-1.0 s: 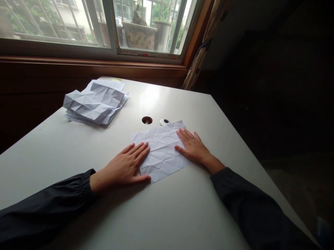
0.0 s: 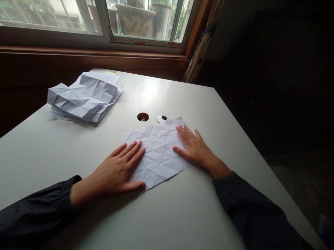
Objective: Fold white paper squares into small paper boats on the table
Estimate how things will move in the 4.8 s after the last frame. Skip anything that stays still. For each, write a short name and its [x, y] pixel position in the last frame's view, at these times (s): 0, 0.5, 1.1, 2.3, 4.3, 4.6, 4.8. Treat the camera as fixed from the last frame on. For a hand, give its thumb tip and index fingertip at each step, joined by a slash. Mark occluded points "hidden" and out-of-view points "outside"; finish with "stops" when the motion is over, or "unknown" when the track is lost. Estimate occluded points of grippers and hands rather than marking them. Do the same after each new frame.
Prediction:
creased white paper sheet: [158, 152] [157, 152] [157, 153] [158, 158] [20, 34] [70, 91] [72, 95]
right hand: [174, 148]/[177, 127] [175, 150]/[172, 137] [174, 152]/[171, 137] [187, 142]/[189, 127] [194, 135]/[194, 130] [193, 136]/[192, 133] [192, 136]/[191, 133]

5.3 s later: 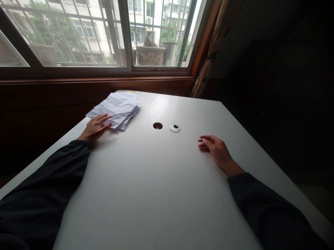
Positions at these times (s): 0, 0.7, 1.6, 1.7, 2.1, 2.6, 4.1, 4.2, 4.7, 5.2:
creased white paper sheet: [115, 108] [117, 106] [116, 108] [116, 108] [116, 108] [113, 110] [118, 113] [118, 112] [138, 121] [173, 138]
stack of creased white papers: [119, 118] [119, 118] [119, 118] [119, 118] [119, 118] [119, 118] [119, 115] [119, 114] [139, 122] [177, 140]
left hand: [110, 124]/[111, 116] [124, 106]/[121, 105] unknown
right hand: [202, 139]/[201, 138] [201, 139]/[200, 139] [201, 140]/[199, 139] [201, 140]/[199, 139] [200, 140]/[199, 140] [200, 140]/[199, 140] [189, 149]/[185, 148] [189, 148]/[185, 148] [189, 147]/[186, 144] unknown

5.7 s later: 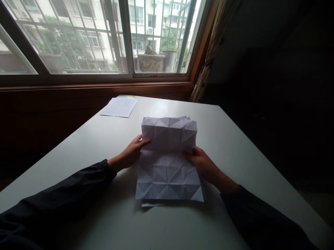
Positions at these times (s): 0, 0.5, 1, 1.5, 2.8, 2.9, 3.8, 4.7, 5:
creased white paper sheet: [169, 160] [168, 178] [165, 185] [168, 192] [166, 183] [169, 179] [167, 174] stops
stack of creased white papers: [169, 161] [167, 177] [165, 184] [168, 191] [166, 184] [169, 180] [165, 172] [165, 169] [167, 173]
left hand: [152, 141]/[153, 136] [154, 149]/[154, 136] [152, 143]/[152, 138] [151, 148]/[154, 140] [164, 162]/[171, 160] [166, 169]/[174, 168] [161, 201]/[176, 180] [160, 202]/[175, 180] [160, 204]/[177, 182]
right hand: [183, 151]/[181, 147] [186, 146]/[185, 142] [185, 150]/[184, 147] [188, 148]/[187, 151] [183, 144]/[179, 141] [183, 140]/[179, 138] [168, 160]/[160, 154] [154, 132]/[143, 143] [159, 123]/[153, 131]

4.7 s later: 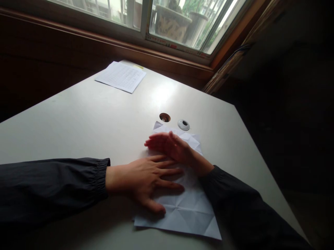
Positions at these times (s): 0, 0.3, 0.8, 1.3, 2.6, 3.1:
creased white paper sheet: [178, 179] [178, 179] [178, 182] [183, 190] [187, 177] [186, 173]
stack of creased white papers: [178, 179] [178, 181] [177, 184] [183, 191] [186, 178] [185, 174]
left hand: [164, 216]/[185, 191] [164, 220]/[188, 195] [164, 224]/[189, 203] [165, 166]/[168, 150] [164, 154]/[167, 137] [165, 155]/[164, 136]
right hand: [174, 127]/[153, 137] [180, 114]/[167, 122] [216, 175]/[209, 170] [224, 172]/[226, 168] [211, 172]/[205, 165] [210, 173]/[206, 166]

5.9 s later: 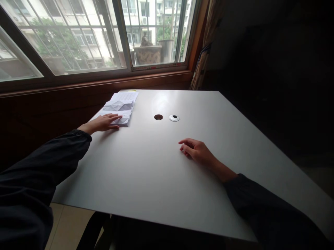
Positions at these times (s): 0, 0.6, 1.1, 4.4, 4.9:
right hand: [182, 146]/[179, 144] [183, 147]/[179, 145] [188, 135]/[185, 129] unknown

